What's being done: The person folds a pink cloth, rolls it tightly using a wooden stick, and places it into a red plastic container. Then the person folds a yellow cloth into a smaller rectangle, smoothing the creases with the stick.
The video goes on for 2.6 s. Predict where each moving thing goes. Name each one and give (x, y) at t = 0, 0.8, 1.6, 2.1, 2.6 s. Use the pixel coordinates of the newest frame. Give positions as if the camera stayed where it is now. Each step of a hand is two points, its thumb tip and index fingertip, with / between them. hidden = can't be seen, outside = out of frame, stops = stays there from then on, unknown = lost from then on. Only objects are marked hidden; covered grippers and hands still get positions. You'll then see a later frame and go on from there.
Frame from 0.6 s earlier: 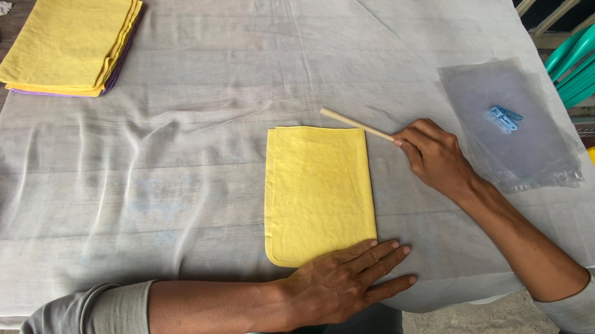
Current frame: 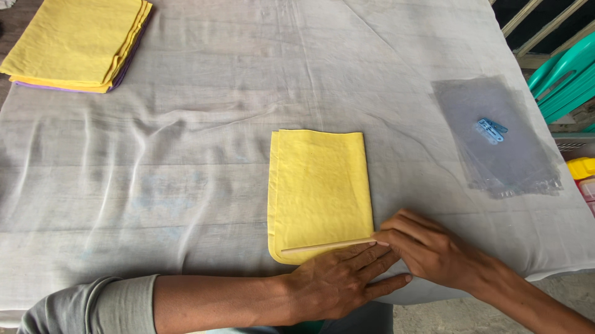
wooden stick: (329, 246) (356, 137) (358, 154) (335, 178) (340, 192)
left hand: (369, 290)/(408, 280) (371, 295)/(409, 280) outside unknown
right hand: (386, 233)/(373, 235) (398, 147)/(396, 155) (400, 163)/(400, 170) (378, 178)/(375, 179) (390, 189)/(387, 192)

